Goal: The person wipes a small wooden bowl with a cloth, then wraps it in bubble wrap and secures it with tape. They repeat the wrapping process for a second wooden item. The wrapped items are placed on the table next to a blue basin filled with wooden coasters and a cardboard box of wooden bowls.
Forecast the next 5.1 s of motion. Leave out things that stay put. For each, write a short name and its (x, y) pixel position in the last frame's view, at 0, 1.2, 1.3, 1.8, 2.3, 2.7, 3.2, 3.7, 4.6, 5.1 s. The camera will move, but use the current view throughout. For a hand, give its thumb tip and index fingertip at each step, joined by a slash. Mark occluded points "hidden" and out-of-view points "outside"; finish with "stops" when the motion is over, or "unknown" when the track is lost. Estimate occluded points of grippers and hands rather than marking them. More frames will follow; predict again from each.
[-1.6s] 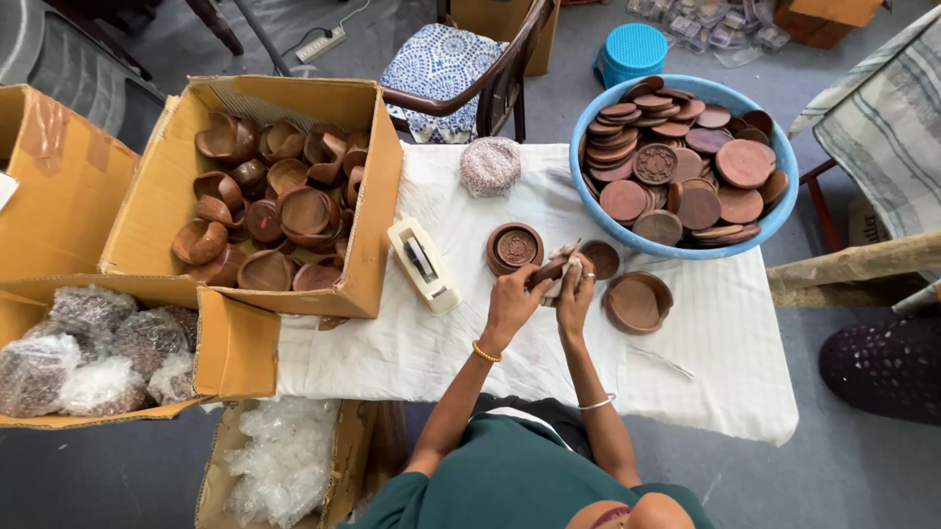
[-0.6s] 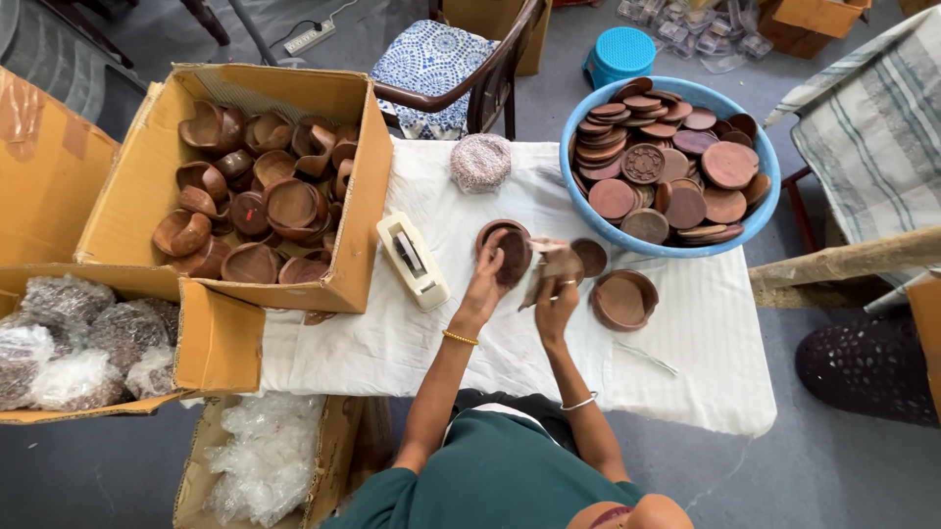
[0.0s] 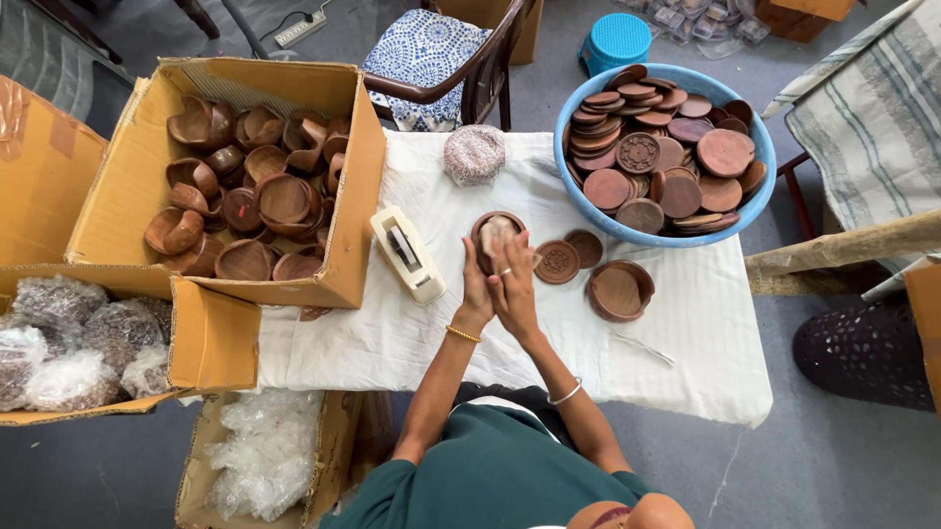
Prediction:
dark brown carved wooden coaster: (491, 254) (501, 267) (502, 269) (497, 266) (493, 251) (508, 262) (506, 281) (505, 291) (506, 293) (498, 288)
small stained white cloth: (498, 240) (516, 265) (508, 270) (504, 253) (508, 253) (521, 257) (512, 254) (505, 259) (507, 264) (499, 260)
left hand: (461, 239)/(512, 226) (493, 244)/(519, 233) (491, 243)/(527, 237) (484, 244)/(515, 232) (470, 237)/(503, 218) (490, 244)/(516, 231) (490, 252)/(526, 251) (496, 260)/(516, 253) (498, 254)/(516, 250) (475, 243)/(517, 229)
right hand: (489, 274)/(497, 240) (508, 280)/(513, 265) (498, 284)/(496, 263) (511, 261)/(505, 232) (509, 265)/(506, 243) (525, 254)/(526, 226) (512, 265)/(508, 240) (505, 276)/(503, 251) (508, 263)/(502, 240) (497, 269)/(499, 240)

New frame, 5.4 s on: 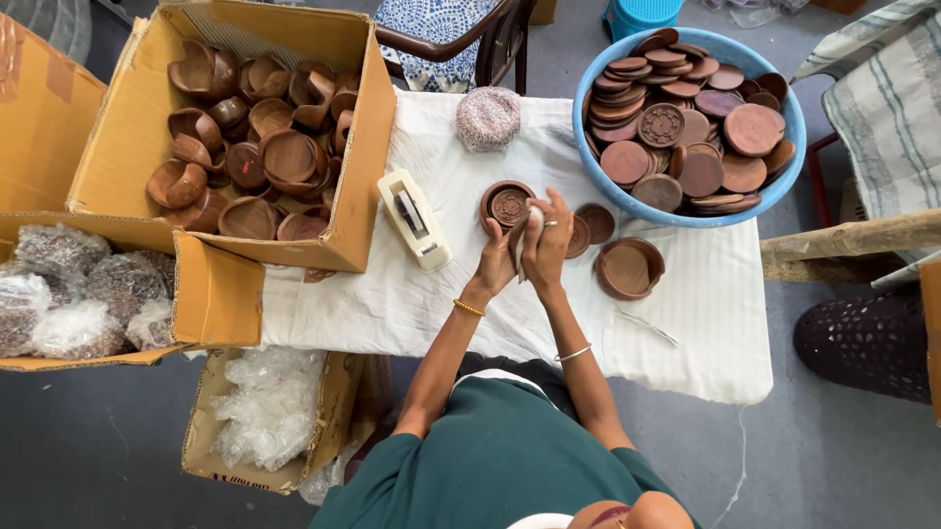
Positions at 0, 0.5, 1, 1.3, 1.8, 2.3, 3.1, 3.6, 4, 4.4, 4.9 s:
dark brown carved wooden coaster: (518, 241) (505, 261) (524, 258) (532, 249) (519, 260) (531, 247) (536, 240) (529, 263) (537, 248) (529, 272) (549, 242)
small stained white cloth: (529, 235) (511, 229) (533, 255) (546, 252) (521, 256) (540, 263) (541, 261) (529, 254) (547, 254) (532, 276) (552, 262)
left hand: (488, 219)/(537, 212) (484, 220)/(520, 207) (517, 234)/(549, 233) (516, 234)/(548, 231) (510, 232)/(525, 258) (501, 226)/(543, 236) (500, 233)/(540, 227) (534, 249)/(545, 260) (544, 263)/(547, 263) (539, 292)/(537, 283) (545, 268)/(548, 242)
right hand: (535, 215)/(534, 200) (510, 242)/(514, 208) (538, 229)/(541, 225) (562, 217)/(555, 228) (518, 236)/(519, 224) (563, 223)/(558, 224) (561, 223)/(552, 222) (527, 237)/(523, 223) (566, 210)/(549, 226) (531, 240)/(525, 247) (590, 233)/(563, 231)

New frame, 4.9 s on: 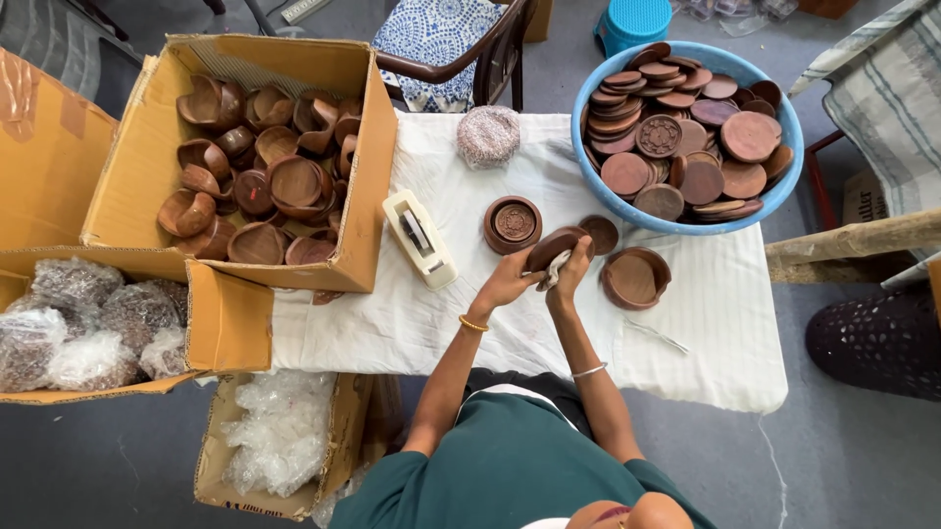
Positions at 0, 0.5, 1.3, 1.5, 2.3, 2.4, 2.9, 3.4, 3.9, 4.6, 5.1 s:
dark brown carved wooden coaster: (551, 250) (534, 266) (539, 258) (531, 233) (513, 210) stops
light brown carved wooden coaster: (575, 245) (575, 245) (575, 245) (575, 245) (575, 245) (575, 245) (557, 248) (528, 252) (517, 240) (528, 240) (530, 242)
small stained white cloth: (556, 269) (539, 255) (546, 282) (527, 283) (516, 302) (516, 302) (556, 281) (547, 289) (527, 255) stops
left hand: (548, 275)/(551, 250) (529, 275)/(533, 271) (541, 278)/(535, 261) (532, 241)/(522, 235) (521, 241)/(521, 212) (521, 241)/(518, 211) (523, 245)/(516, 213) (502, 246)/(536, 248) (496, 235)/(533, 228) stops
right hand: (592, 239)/(565, 238) (530, 245)/(532, 252) (561, 237)/(548, 246) (549, 248)/(531, 255) (509, 273)/(514, 280) (509, 273)/(512, 283) (535, 268)/(569, 252) (522, 275)/(545, 255) (535, 252)/(537, 227) (542, 248)/(545, 227) (537, 251)/(535, 233)

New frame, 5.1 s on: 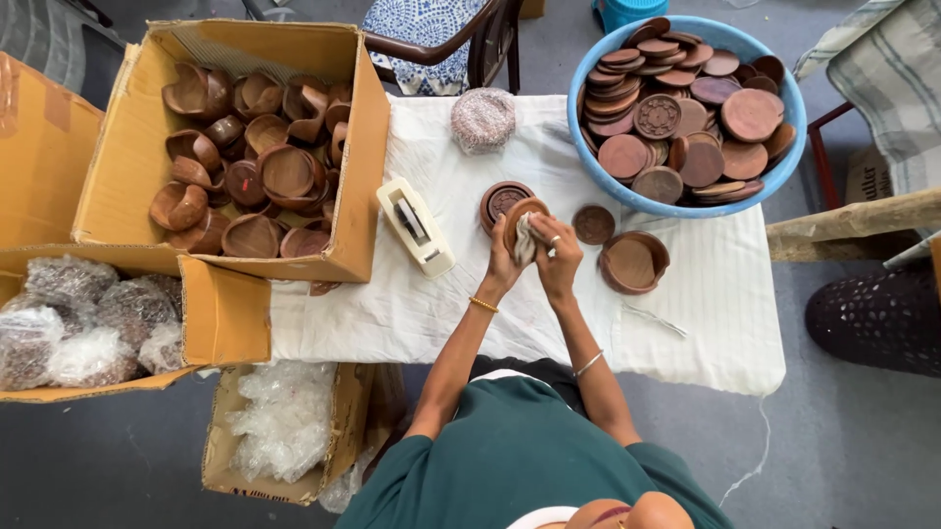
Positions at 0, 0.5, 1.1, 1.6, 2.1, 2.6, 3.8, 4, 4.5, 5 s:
light brown carved wooden coaster: (525, 226) (520, 221) (513, 213) (514, 215) (524, 217) (525, 223) (527, 253) (534, 237) (526, 246) (539, 239)
small stained white cloth: (528, 238) (509, 249) (514, 230) (529, 223) (526, 238) (543, 242) (526, 232) (543, 258) (538, 245) (543, 254)
left hand: (495, 214)/(537, 207) (483, 211)/(531, 204) (482, 209)/(522, 196) (482, 209)/(519, 193) (487, 207)/(534, 193) (493, 213)/(533, 198) (533, 258)/(534, 254) (539, 248)/(541, 227) (519, 252)/(520, 238) (534, 249)/(532, 234)
right hand: (534, 235)/(532, 216) (515, 246)/(508, 231) (513, 240)/(516, 220) (529, 229)/(534, 212) (521, 242)/(528, 227) (534, 241)/(546, 228) (528, 242)/(521, 232) (561, 227)/(544, 221) (539, 247)/(540, 224) (567, 231)/(556, 221)

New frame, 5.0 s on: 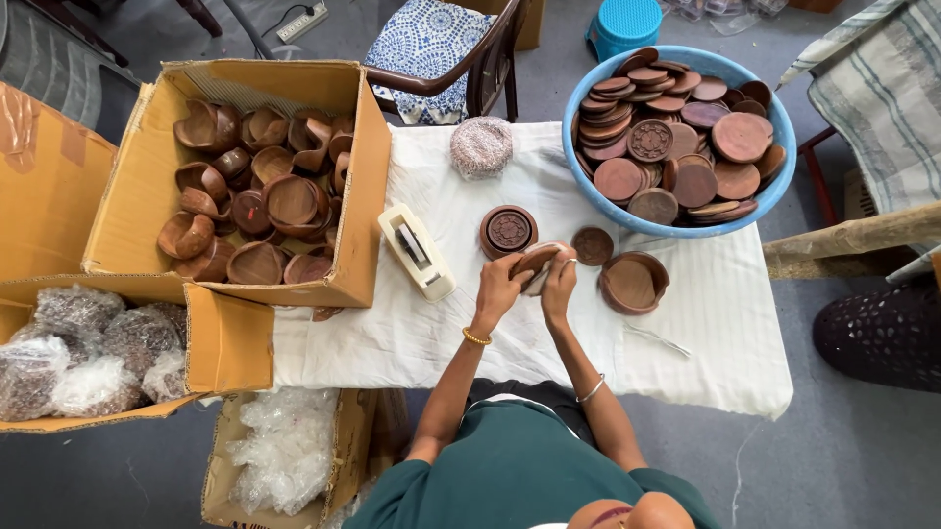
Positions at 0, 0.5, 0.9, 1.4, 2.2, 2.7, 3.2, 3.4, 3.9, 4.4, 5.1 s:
light brown carved wooden coaster: (535, 260) (526, 276) (547, 261) (532, 280) (532, 280) (517, 249) (511, 279) (512, 268) (516, 277) (519, 287) (529, 294)
small stained white cloth: (541, 276) (523, 252) (553, 274) (535, 256) (537, 258) (536, 275) (516, 253) (529, 244) (519, 251) (510, 257) (524, 265)
left hand: (532, 271)/(529, 256) (527, 281)/(528, 273) (550, 273)/(542, 267) (544, 284)/(540, 262) (539, 280)/(538, 268) (515, 250)/(495, 229) (505, 248)/(544, 236) (488, 249)/(534, 240) (507, 250)/(540, 241) (509, 256)/(541, 251) (523, 262)/(542, 261)
right hand: (564, 253)/(553, 243) (525, 266)/(519, 250) (572, 247)/(563, 243) (550, 253)/(544, 248) (554, 251)/(551, 249) (539, 258)/(538, 255) (526, 253)/(532, 221) (537, 244)/(549, 214) (524, 248)/(520, 231) (528, 249)/(522, 225) (542, 256)/(537, 267)

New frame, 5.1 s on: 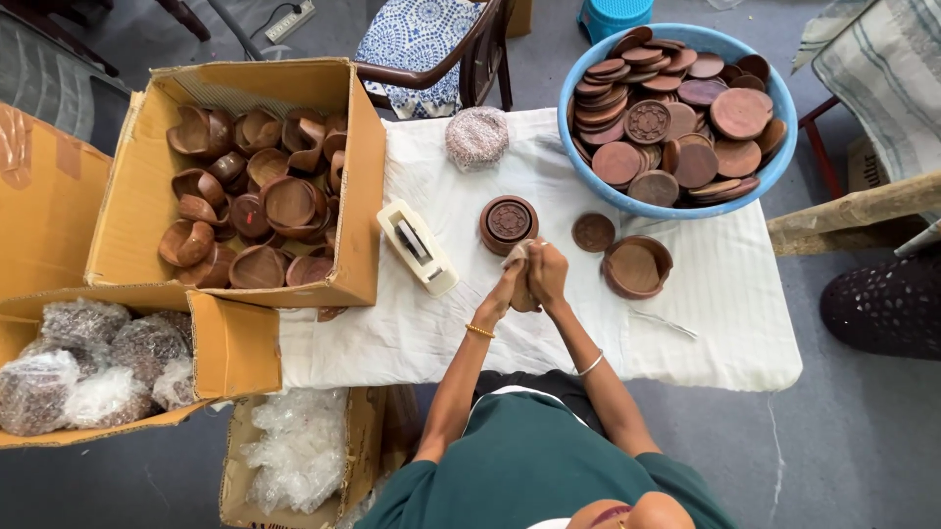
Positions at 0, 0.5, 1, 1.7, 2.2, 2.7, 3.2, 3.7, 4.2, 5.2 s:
light brown carved wooden coaster: (523, 284) (516, 287) (522, 283) (520, 280) (535, 262) (524, 280) (533, 255) (522, 274) (534, 271) (519, 268)
small stained white cloth: (518, 254) (494, 266) (514, 256) (499, 263) (546, 272) (509, 266) (540, 277) (508, 266) (552, 283) (533, 230)
left hand: (516, 251)/(535, 250) (509, 256)/(539, 261) (513, 257)/(531, 254) (527, 296)/(525, 289) (538, 291)/(531, 281) (528, 287)/(523, 274) (539, 271)/(531, 257) (532, 287)/(526, 272) (538, 266)/(528, 255) (509, 249)/(528, 248)
right hand: (534, 244)/(530, 255) (517, 269)/(500, 259) (532, 256)/(526, 250) (512, 256)/(518, 259) (560, 242)/(542, 252) (516, 258)/(517, 259) (566, 238)/(542, 237) (514, 258)/(512, 255) (563, 242)/(558, 258) (523, 250)/(532, 222)

